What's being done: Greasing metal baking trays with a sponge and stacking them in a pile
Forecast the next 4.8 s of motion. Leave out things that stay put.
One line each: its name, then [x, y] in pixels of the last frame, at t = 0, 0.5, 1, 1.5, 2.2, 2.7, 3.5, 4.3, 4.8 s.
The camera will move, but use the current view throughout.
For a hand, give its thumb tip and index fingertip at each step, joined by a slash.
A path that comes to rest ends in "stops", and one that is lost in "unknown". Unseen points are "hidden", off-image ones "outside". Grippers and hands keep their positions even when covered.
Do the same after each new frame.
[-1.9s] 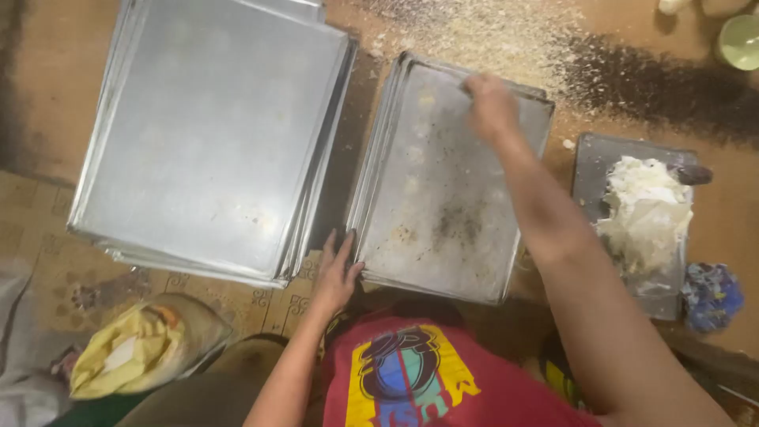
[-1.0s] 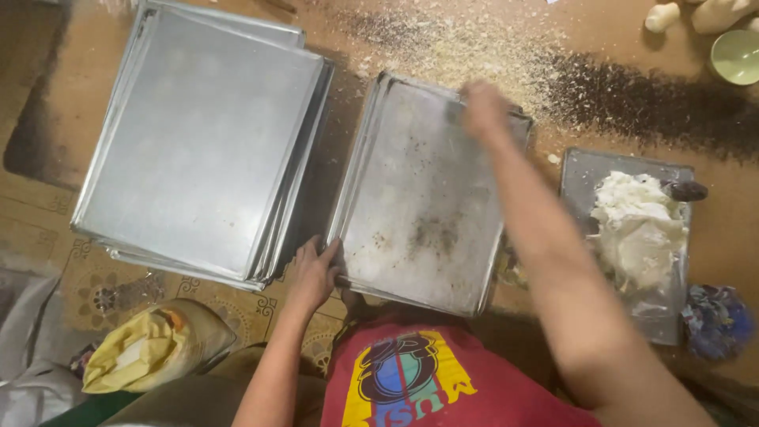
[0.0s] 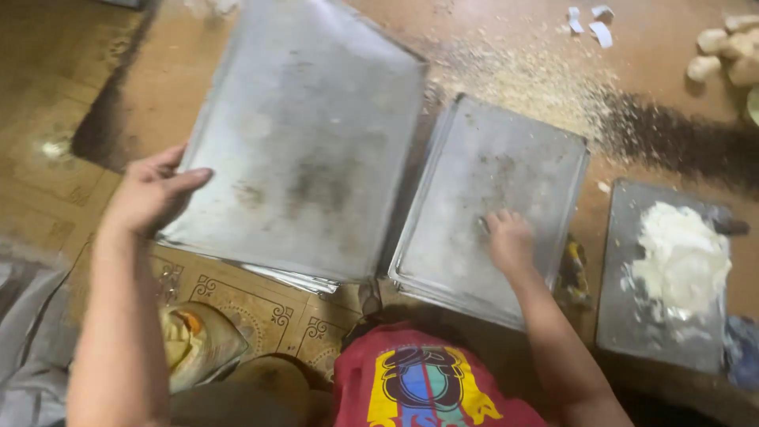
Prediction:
metal baking tray with dark speckles: [492, 208] [492, 208] [492, 208] [492, 208] [530, 210] [694, 147] [504, 196] stops
yellow greasy sponge cloth: [575, 270] [575, 270] [575, 270] [575, 270] [575, 270] [575, 270] [478, 272] [487, 104] [439, 218]
small dark metal scraper: [484, 225] [526, 285] [510, 170] [469, 120] [550, 239] [592, 154] [584, 209] stops
left hand: [210, 177]/[207, 142] [426, 262]/[413, 226] [416, 265]/[408, 233] [412, 262]/[405, 232] [429, 239]/[412, 236] [560, 159]/[571, 111] [467, 222]/[444, 196] [451, 223]/[443, 202] [445, 233]/[411, 190]
right hand: [490, 236]/[492, 228] [532, 295]/[524, 290] [528, 181]/[523, 172] [487, 124]/[485, 124] [560, 260]/[564, 235] [614, 174]/[613, 149] [486, 278]/[484, 280] [489, 104]/[482, 106] [445, 215]/[442, 213]

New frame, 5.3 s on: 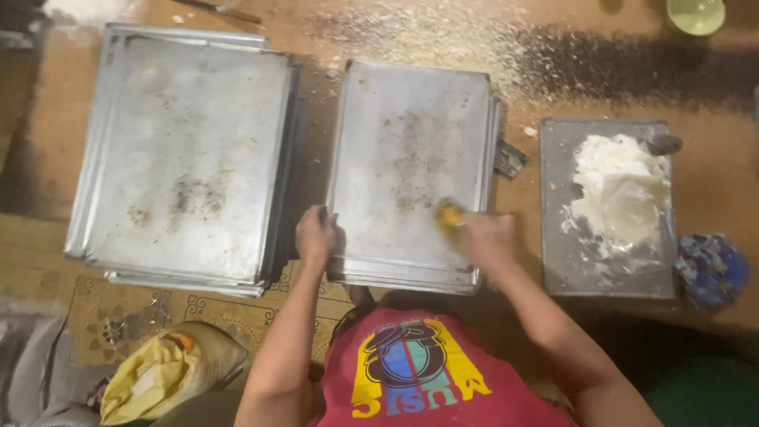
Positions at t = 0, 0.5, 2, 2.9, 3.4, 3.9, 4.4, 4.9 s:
metal baking tray with dark speckles: [410, 168] [361, 148] [181, 156] stops
yellow greasy sponge cloth: [451, 221] [386, 164] [322, 88] [467, 155] [338, 89] [513, 210] [496, 214] [496, 214]
small dark metal scraper: [510, 159] [510, 159] [510, 159] [510, 159] [510, 159] [510, 159] [511, 146] [431, 138]
left hand: [335, 218]/[328, 213] [292, 221]/[280, 202] [332, 257]/[321, 240] [375, 196]/[353, 174] [369, 197]/[352, 175] [375, 191]/[357, 170] [343, 253]/[317, 228] [337, 260]/[321, 234]
right hand: [464, 233]/[466, 230] [409, 163]/[411, 156] [345, 91]/[347, 94] [481, 165]/[487, 167] [348, 99]/[348, 98] [511, 189]/[518, 183] [513, 154]/[512, 142] [443, 141]/[439, 139]

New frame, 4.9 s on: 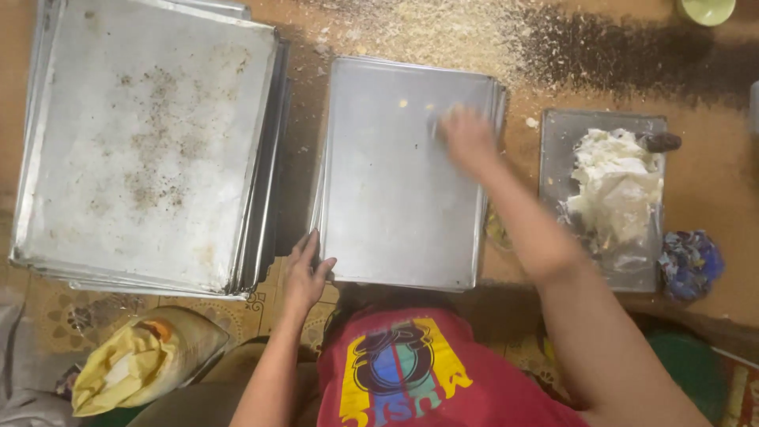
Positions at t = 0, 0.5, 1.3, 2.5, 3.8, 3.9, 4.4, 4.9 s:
smooth shiny metal baking tray: [407, 174] [407, 174] [407, 174] [163, 137] [131, 150] stops
small dark metal scraper: [438, 128] [399, 154] [334, 198] [446, 176] [361, 227] [379, 178] [437, 266] [337, 176]
left hand: [335, 261]/[317, 232] [332, 262]/[315, 235] [325, 259]/[318, 234] [19, 211]/[13, 177] [319, 297]/[315, 268] [306, 324]/[309, 291] [303, 278]/[302, 254] [335, 233]/[310, 222]
right hand: [451, 133]/[447, 129] [408, 156]/[411, 156] [346, 208]/[337, 199] [444, 186]/[436, 187] [370, 239]/[370, 233] [382, 174]/[382, 173] [425, 275]/[428, 274] [339, 179]/[337, 179]

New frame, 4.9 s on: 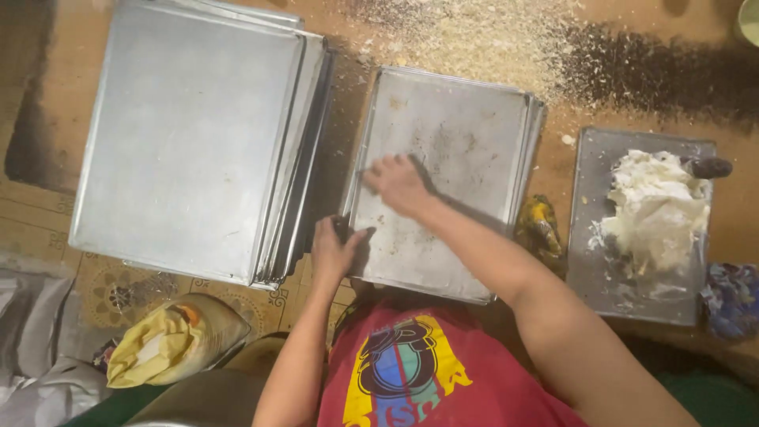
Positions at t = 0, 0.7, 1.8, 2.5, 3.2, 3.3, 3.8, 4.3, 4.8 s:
metal baking tray with brown stains: [439, 184] [484, 162] [438, 167] [438, 167] [438, 167] [438, 167] [438, 167] [438, 167] [428, 163]
yellow greasy sponge cloth: [541, 231] [541, 231] [383, 245] [348, 212] [481, 264] [490, 236] [472, 76] [363, 142] [471, 188]
small dark metal scraper: [370, 180] [555, 139] [547, 172] stops
left hand: [366, 234]/[342, 221] [425, 222]/[416, 196] [362, 257]/[349, 234] [360, 254]/[349, 232] [390, 187]/[358, 177] [390, 187]/[360, 178] [385, 189]/[353, 177] [381, 186]/[354, 180] [345, 171]/[345, 172]
right hand: [373, 182]/[371, 182] [559, 148]/[563, 129] [381, 248]/[386, 256] [359, 224]/[362, 222] [486, 281]/[488, 271] [500, 251]/[507, 250] [475, 84]/[480, 84] [369, 153]/[371, 148] [473, 202]/[478, 189]

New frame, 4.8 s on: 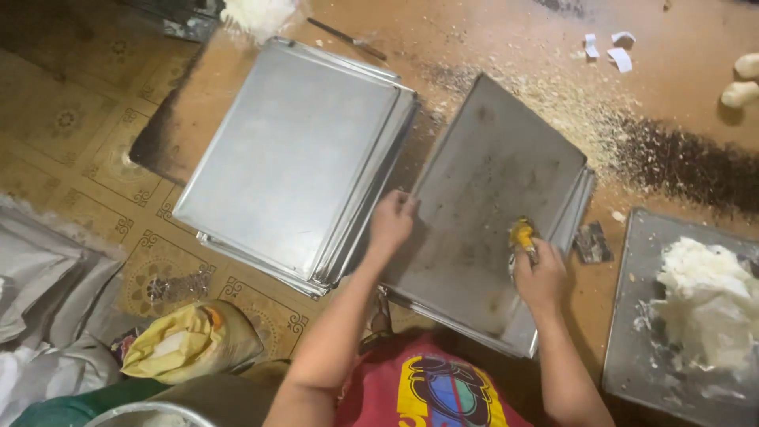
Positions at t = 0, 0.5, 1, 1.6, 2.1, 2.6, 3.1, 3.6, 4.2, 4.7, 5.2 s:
metal baking tray with brown stains: [486, 208] [304, 153] stops
yellow greasy sponge cloth: [522, 240] [515, 253] [417, 221] [413, 259] [517, 319] [534, 153] [449, 189] [589, 291] stops
small dark metal scraper: [592, 242] [592, 242] [592, 242] [592, 242] [592, 242] [592, 242] [592, 242] [584, 240] [532, 302] [512, 230] [531, 184]
left hand: [413, 200]/[412, 201] [265, 124]/[245, 86] [405, 285]/[392, 260] [400, 281]/[392, 248] [455, 240]/[441, 217] [449, 243]/[437, 218] [455, 244]/[444, 218] [447, 243]/[434, 209] [409, 283]/[401, 254] stops
right hand: [522, 252]/[529, 241] [516, 268]/[523, 256] [434, 226]/[438, 228] [422, 272]/[422, 265] [524, 340]/[528, 329] [536, 162]/[537, 156] [454, 198]/[450, 188] [571, 254]/[592, 233] [547, 312]/[544, 317] [519, 231]/[513, 232] [538, 188]/[538, 192]

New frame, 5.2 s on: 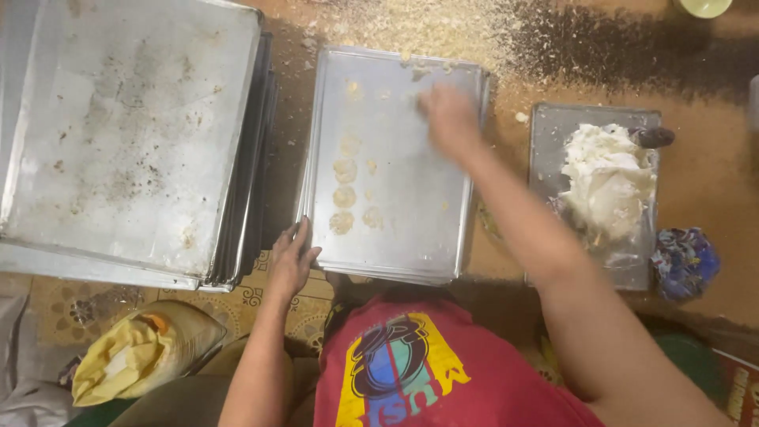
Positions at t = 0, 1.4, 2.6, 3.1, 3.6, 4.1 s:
small dark metal scraper: [423, 104] [385, 133] [339, 158] [343, 84] [367, 55] [475, 183]
left hand: [319, 252]/[305, 221] [310, 255]/[305, 225] [309, 263]/[298, 228] [306, 261]/[305, 230] [309, 261]/[309, 234] [338, 232]/[328, 225]
right hand: [429, 108]/[430, 113] [387, 129]/[395, 132] [350, 160]/[346, 159] [363, 94]/[352, 92] [380, 65]/[376, 58] [479, 198]/[473, 182]

